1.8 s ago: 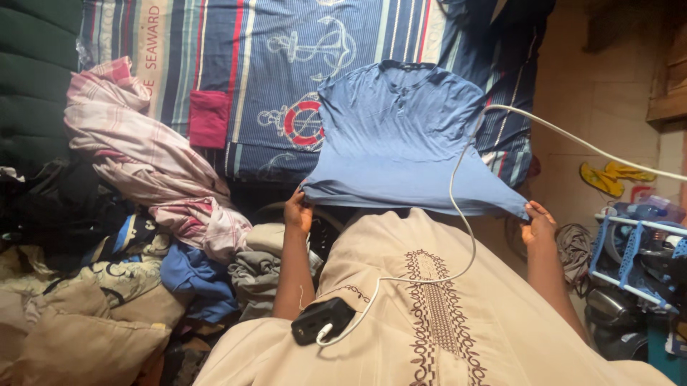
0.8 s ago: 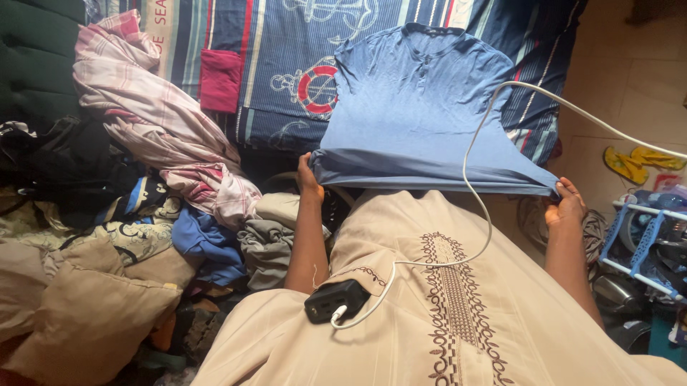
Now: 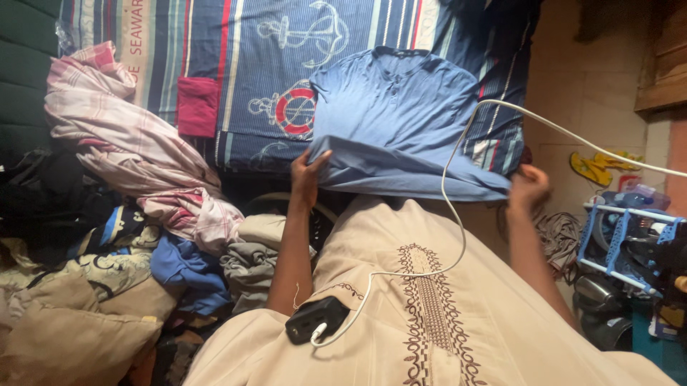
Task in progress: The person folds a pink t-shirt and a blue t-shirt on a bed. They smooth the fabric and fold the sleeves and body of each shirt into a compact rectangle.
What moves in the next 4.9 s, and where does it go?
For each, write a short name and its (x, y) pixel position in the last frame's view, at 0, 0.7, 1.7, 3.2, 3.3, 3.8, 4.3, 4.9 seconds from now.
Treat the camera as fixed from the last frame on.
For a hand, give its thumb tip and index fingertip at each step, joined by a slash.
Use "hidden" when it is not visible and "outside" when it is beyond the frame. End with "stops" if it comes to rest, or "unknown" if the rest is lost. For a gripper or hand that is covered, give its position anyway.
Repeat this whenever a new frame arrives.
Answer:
light blue t-shirt: (397, 129) (420, 114) (471, 179) (450, 101) (449, 105) (382, 116) (351, 102) (400, 127)
left hand: (329, 153)/(328, 146) (407, 154)/(398, 105) (520, 301)/(573, 255) (446, 102)/(444, 56) (450, 96)/(452, 53) (383, 48)/(389, 24) (277, 79)/(306, 19) (346, 138)/(348, 122)
right hand: (514, 170)/(522, 160) (439, 109)/(441, 98) (426, 94)/(421, 86) (448, 90)/(457, 46) (448, 84)/(461, 41) (405, 161)/(393, 134) (399, 157)/(391, 151) (438, 115)/(431, 118)

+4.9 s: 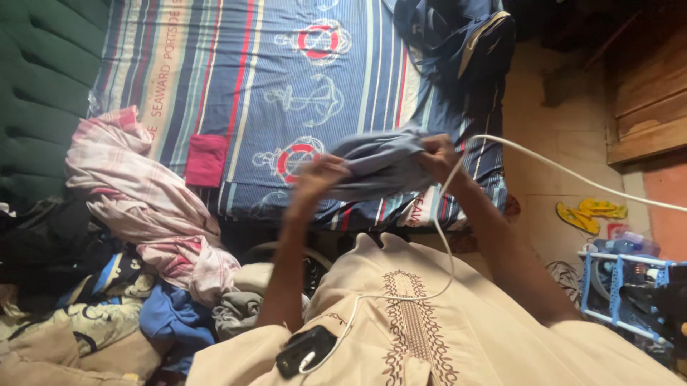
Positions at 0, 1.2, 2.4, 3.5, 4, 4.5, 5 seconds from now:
light blue t-shirt: (381, 163) (417, 157) (418, 134) (384, 131) (391, 144) (415, 101) (380, 193)
left hand: (334, 170)/(337, 159) (374, 175)/(359, 116) (349, 141)/(329, 83) (351, 114)/(329, 82) (324, 119)/(321, 116) (320, 62)/(326, 54) (326, 166)/(335, 165)
right hand: (413, 152)/(408, 157) (474, 158)/(482, 137) (509, 89)/(532, 58) (445, 88)/(452, 78) (446, 107)/(446, 95) (483, 90)/(477, 87) (449, 178)/(428, 194)

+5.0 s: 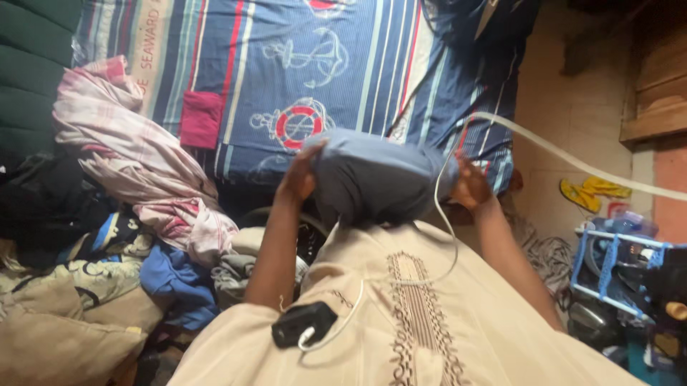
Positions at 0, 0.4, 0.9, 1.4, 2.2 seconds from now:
light blue t-shirt: (378, 177) (384, 180) (396, 153) (381, 162) (389, 164)
left hand: (322, 148)/(332, 147) (352, 171)/(343, 154) (382, 162)/(378, 155) (379, 161)/(372, 142) (362, 142)/(360, 150)
right hand: (451, 163)/(428, 179) (423, 152)/(408, 142) (402, 145)/(416, 107) (392, 162)/(386, 142) (417, 125)/(436, 111)

